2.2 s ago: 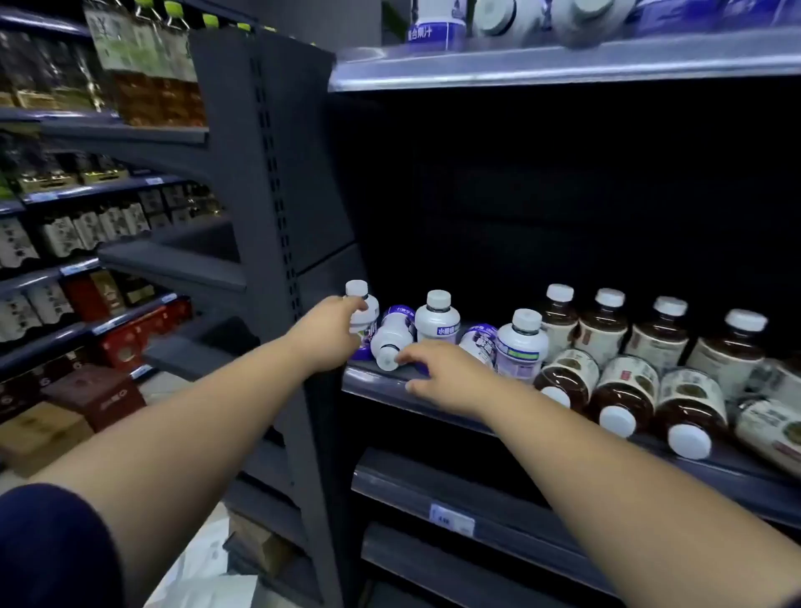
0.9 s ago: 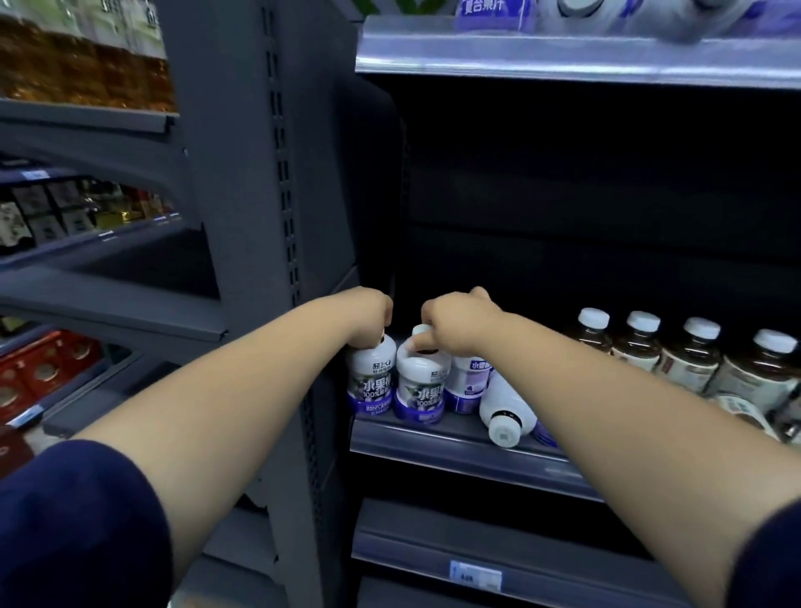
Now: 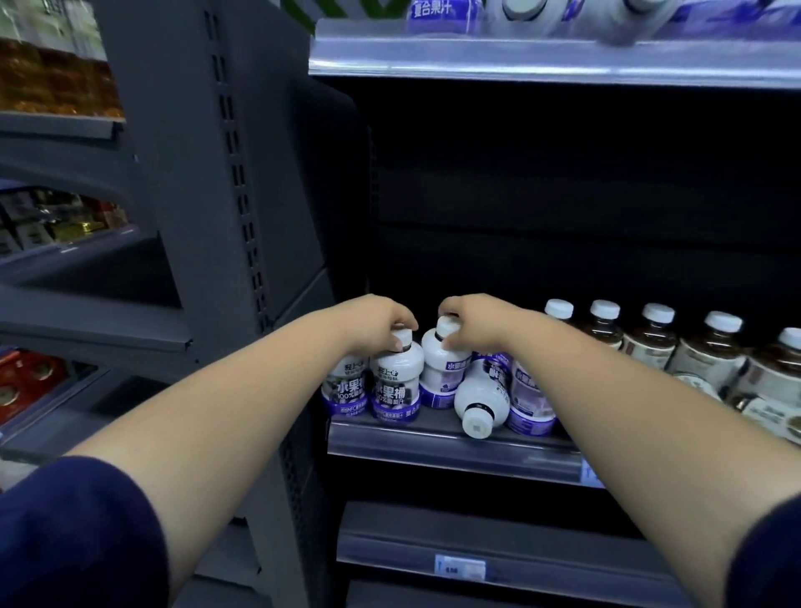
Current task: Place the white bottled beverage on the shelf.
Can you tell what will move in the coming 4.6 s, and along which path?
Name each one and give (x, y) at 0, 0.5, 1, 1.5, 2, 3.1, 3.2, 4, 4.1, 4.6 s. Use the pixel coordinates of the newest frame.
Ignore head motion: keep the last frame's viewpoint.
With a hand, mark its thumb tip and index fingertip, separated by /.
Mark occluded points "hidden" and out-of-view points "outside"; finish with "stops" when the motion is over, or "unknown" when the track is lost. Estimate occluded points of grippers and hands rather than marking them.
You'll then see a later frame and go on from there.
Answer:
white bottle with purple label: (443, 365) (443, 372) (442, 377) (443, 381) (448, 380) (450, 380) (450, 380) (460, 379) (463, 380) (483, 398)
white bottle with purple label: (483, 396) (483, 396) (483, 396) (483, 396) (490, 385) (547, 318) (554, 334) (527, 372) (527, 385) (549, 390)
left hand: (401, 345)/(417, 320) (396, 343)/(408, 325) (393, 343)/(408, 324) (396, 341)/(409, 320) (451, 359)/(464, 316) (507, 336)/(514, 299) (478, 339)/(484, 300) (444, 349)/(456, 336) (444, 350)/(456, 335) (477, 355)/(479, 323)
right hand: (446, 343)/(440, 319) (458, 356)/(432, 344) (465, 352)/(432, 333) (437, 357)/(430, 324) (514, 480)/(507, 425) (514, 278)/(515, 257) (508, 296)/(511, 273) (488, 347)/(484, 320) (488, 362)/(484, 336) (519, 321)/(526, 296)

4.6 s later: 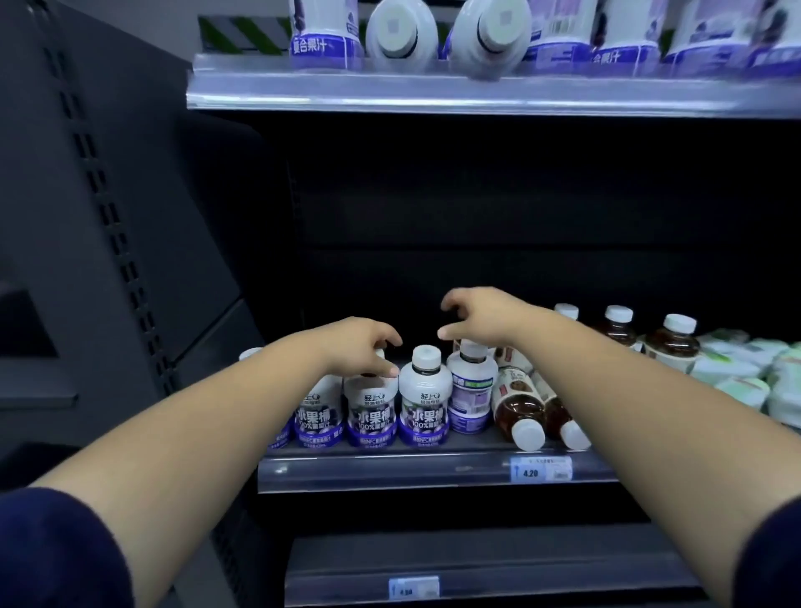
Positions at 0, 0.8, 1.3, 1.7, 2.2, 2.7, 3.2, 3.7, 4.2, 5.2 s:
white bottle with purple label: (471, 389) (491, 355) (493, 353) (477, 378) (476, 394) (485, 408) stops
brown tea bottle with white cap: (476, 327) (476, 327) (476, 327) (476, 327) (476, 327) (476, 327) (507, 342) (485, 339) (499, 340) (511, 322)
brown tea bottle with white cap: (512, 333) (512, 333) (512, 333) (512, 333) (512, 333) (512, 333) (512, 333) (553, 328) (569, 328) (562, 333)
brown tea bottle with white cap: (568, 333) (568, 333) (568, 333) (568, 333) (568, 333) (568, 333) (568, 333) (568, 333) (568, 333) (597, 330)
left hand: (400, 371)/(402, 339) (486, 351)/(486, 306) (514, 340)/(487, 307) (442, 367)/(444, 355) (444, 368)/(447, 354) (483, 373)/(484, 329) (500, 336)/(493, 309) (496, 322)/(478, 303) (493, 325)/(490, 302) (542, 310)/(535, 286)
right hand: (436, 333)/(444, 309) (507, 324)/(466, 308) (476, 309)/(488, 292) (459, 344)/(460, 320) (471, 368)/(462, 347) (510, 368)/(496, 331) (556, 338)/(548, 317) (503, 314)/(511, 305) (530, 320)/(511, 296) (573, 300)/(567, 285)

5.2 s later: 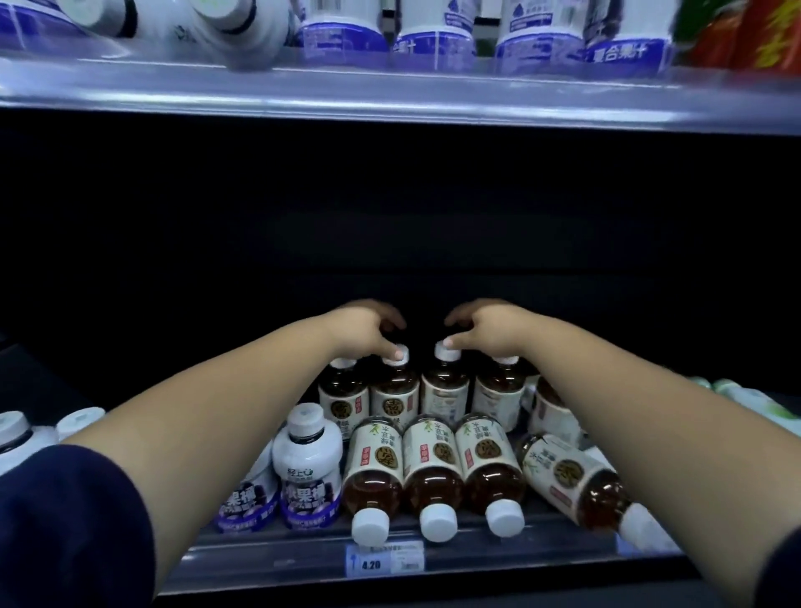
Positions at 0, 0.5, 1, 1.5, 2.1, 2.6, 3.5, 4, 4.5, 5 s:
brown tea bottle with white cap: (444, 386) (465, 388) (461, 388) (459, 392) (454, 380) stops
brown tea bottle with white cap: (499, 391) (508, 388) (500, 387) (500, 387) (500, 392) (497, 392) (496, 370) stops
brown tea bottle with white cap: (554, 414) (554, 414) (554, 414) (554, 414) (565, 404) (551, 398) (548, 372) stops
left hand: (404, 353)/(405, 322) (459, 360)/(457, 342) (460, 367)/(455, 345) (471, 365)/(462, 332) (506, 366)/(507, 344) (506, 362)/(505, 340) (393, 503)/(385, 471) (365, 524)/(370, 515) (387, 416)/(387, 394) (391, 423)/(391, 399)
right hand: (442, 341)/(445, 320) (492, 361)/(489, 348) (494, 362)/(476, 342) (498, 359)/(487, 325) (528, 361)/(564, 359) (524, 359)/(542, 351) (440, 470)/(429, 439) (459, 541)/(430, 521) (446, 432)/(420, 395) (432, 419)/(412, 386)

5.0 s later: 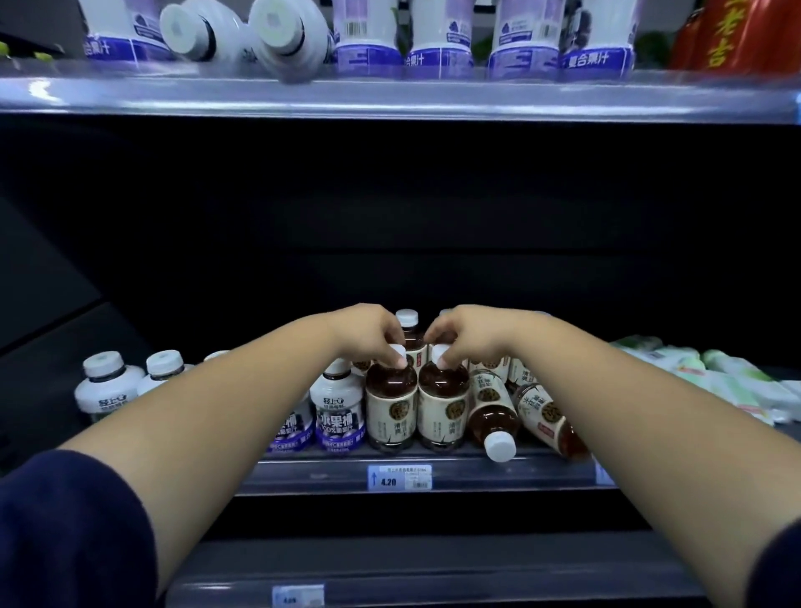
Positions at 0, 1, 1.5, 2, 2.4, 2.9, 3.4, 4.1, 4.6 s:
brown tea bottle with white cap: (443, 399) (438, 404) (535, 421) stops
brown tea bottle with white cap: (493, 414) (493, 414) (493, 414) (503, 398) (501, 396) stops
brown tea bottle with white cap: (548, 420) (548, 420) (548, 420) (548, 417) (557, 401) (548, 397) stops
left hand: (405, 364)/(405, 348) (396, 365)/(407, 345) (510, 402)/(520, 380) (506, 447)/(511, 448) (524, 362)/(492, 354) (527, 362)/(491, 355) (508, 367)/(508, 343) (511, 358)/(512, 341) (593, 369)/(595, 342)
right hand: (438, 362)/(423, 339) (433, 357)/(429, 347) (532, 392)/(519, 371) (577, 455)/(582, 405) (572, 382)/(571, 348) (555, 360)/(539, 339) (554, 360)/(541, 347) (548, 368)/(531, 350) (613, 379)/(598, 345)

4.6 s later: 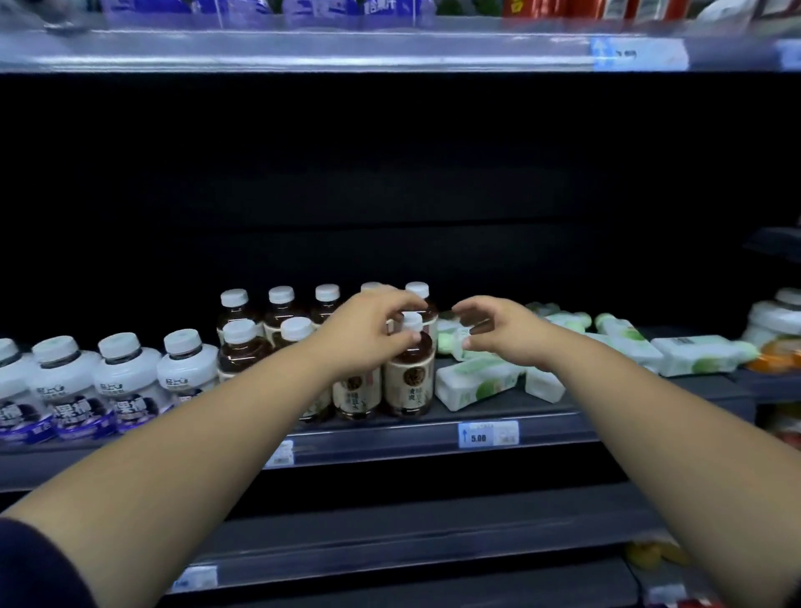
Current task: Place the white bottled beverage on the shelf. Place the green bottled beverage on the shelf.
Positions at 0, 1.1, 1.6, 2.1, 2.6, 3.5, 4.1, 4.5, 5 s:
green-capped coconut water bottle: (478, 381) (503, 346) (496, 353) (495, 353) (494, 353) (487, 354) (486, 354) (476, 358) (470, 365)
green-capped coconut water bottle: (544, 384) (574, 346) (572, 366) (571, 364) (546, 344) (539, 350) (529, 351) (510, 356) (502, 359)
left hand: (424, 334)/(431, 307) (513, 372)/(493, 337) (508, 375)/(488, 343) (508, 375)/(488, 341) (511, 375)/(489, 342) (505, 377)/(484, 348) (506, 378)/(484, 350) (495, 368)/(478, 317) (486, 325)/(493, 306)
right hand: (463, 344)/(455, 312) (552, 384)/(547, 357) (553, 363)/(553, 334) (547, 356)/(571, 320) (546, 366)/(561, 327) (545, 394)/(545, 348) (537, 392)/(540, 354) (521, 398)/(520, 357) (520, 387)/(515, 346)

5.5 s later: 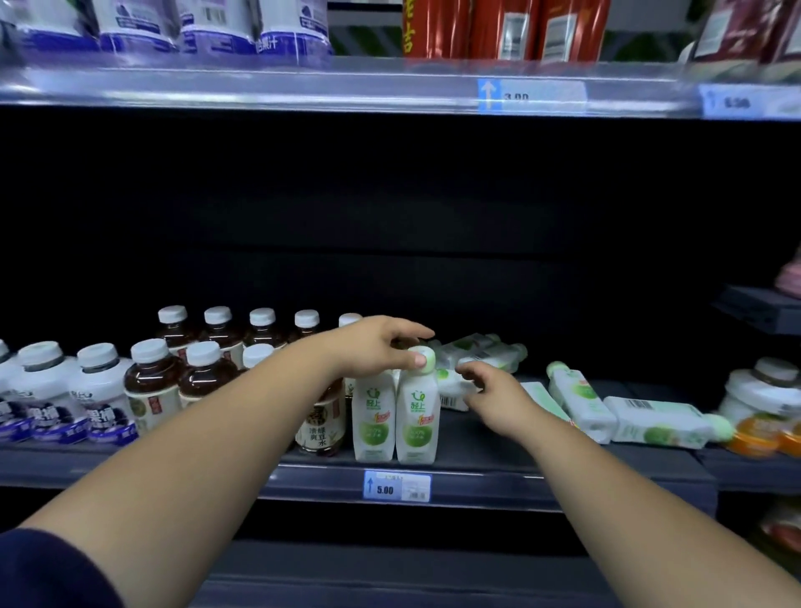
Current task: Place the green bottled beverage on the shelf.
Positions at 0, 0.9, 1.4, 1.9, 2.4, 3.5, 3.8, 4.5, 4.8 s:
green-capped coconut water bottle: (453, 389) (472, 410) (480, 307) (418, 300) (479, 349) (495, 383) (450, 323) (374, 339) (377, 342)
green-capped coconut water bottle: (546, 401) (546, 401) (546, 401) (546, 401) (565, 416) (541, 390) (493, 330) (409, 342) (410, 341)
left hand: (425, 358)/(434, 331) (429, 358)/(439, 348) (485, 272)/(472, 272) (427, 281)/(416, 270) (489, 325)/(477, 312) (492, 356)/(502, 329) (455, 296)/(466, 269) (384, 343)/(388, 333) (408, 325)/(410, 312)
right hand: (466, 394)/(454, 368) (463, 429)/(474, 410) (440, 361)/(480, 308) (484, 367)/(490, 359) (562, 479)/(588, 450) (522, 350)/(516, 322) (482, 292)/(478, 265) (409, 347)/(403, 334) (436, 322)/(431, 325)

